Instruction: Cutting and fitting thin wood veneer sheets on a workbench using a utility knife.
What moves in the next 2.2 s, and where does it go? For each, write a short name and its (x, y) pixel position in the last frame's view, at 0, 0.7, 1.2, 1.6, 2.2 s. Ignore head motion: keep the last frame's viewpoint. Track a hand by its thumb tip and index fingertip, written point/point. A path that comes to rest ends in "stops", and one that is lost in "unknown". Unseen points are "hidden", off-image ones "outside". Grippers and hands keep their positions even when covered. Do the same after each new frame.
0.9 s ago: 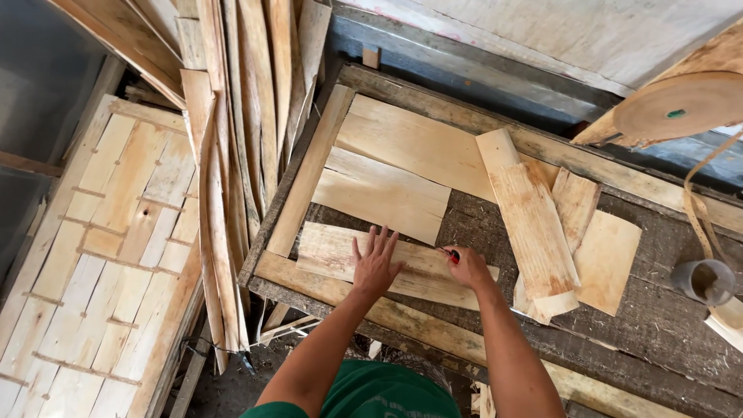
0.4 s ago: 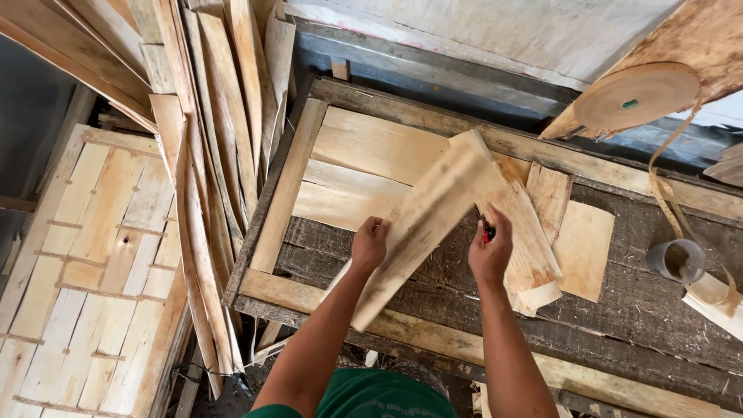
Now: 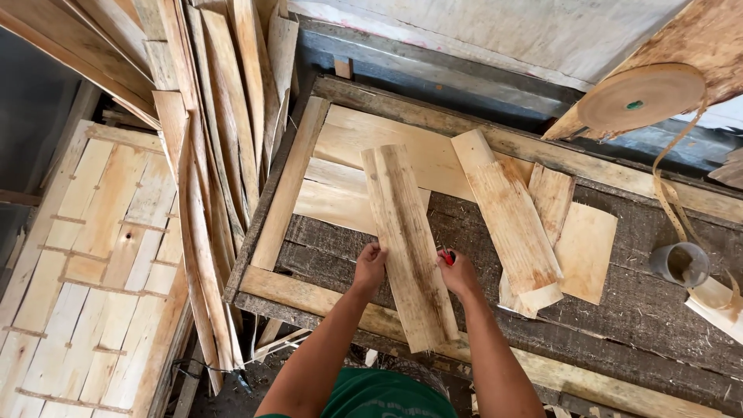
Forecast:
long pale wood veneer strip: (409, 247) (391, 250) (390, 263) (380, 265) (370, 271)
red and black utility knife: (447, 257) (415, 277) (442, 264) (427, 260) (415, 260)
left hand: (385, 247)/(386, 249) (379, 243)/(385, 249) (377, 266)/(353, 263) (369, 275)/(333, 247) (361, 283)/(336, 250)
right hand: (438, 256)/(439, 253) (405, 279)/(406, 271) (433, 260)/(441, 255) (419, 257)/(427, 254) (407, 259)/(413, 256)

